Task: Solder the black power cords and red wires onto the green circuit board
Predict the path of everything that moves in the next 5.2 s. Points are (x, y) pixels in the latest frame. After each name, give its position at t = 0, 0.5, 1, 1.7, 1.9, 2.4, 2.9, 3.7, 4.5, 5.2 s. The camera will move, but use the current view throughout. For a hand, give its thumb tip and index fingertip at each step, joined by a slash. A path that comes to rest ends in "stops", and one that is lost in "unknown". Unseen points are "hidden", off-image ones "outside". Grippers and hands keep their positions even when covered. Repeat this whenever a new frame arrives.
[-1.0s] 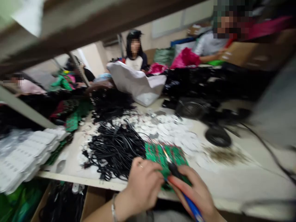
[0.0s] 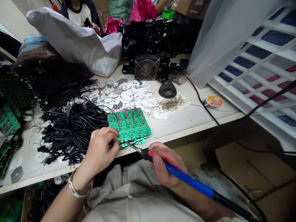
left hand: (116, 141)/(117, 146) (115, 141)/(117, 146) (116, 142)/(117, 146) (115, 143)/(116, 147) (115, 143)/(117, 147) (115, 141)/(117, 146) (116, 140)/(117, 144) (115, 140)/(117, 145) (115, 140)/(117, 144) (117, 140)/(118, 141)
right hand: (154, 155)/(149, 156) (147, 155)/(142, 157) (144, 161)/(137, 160) (150, 159)/(144, 157) (149, 160)/(143, 158) (149, 157)/(143, 155) (144, 158)/(139, 157) (154, 144)/(153, 141) (155, 132)/(159, 127) (154, 132)/(158, 127)

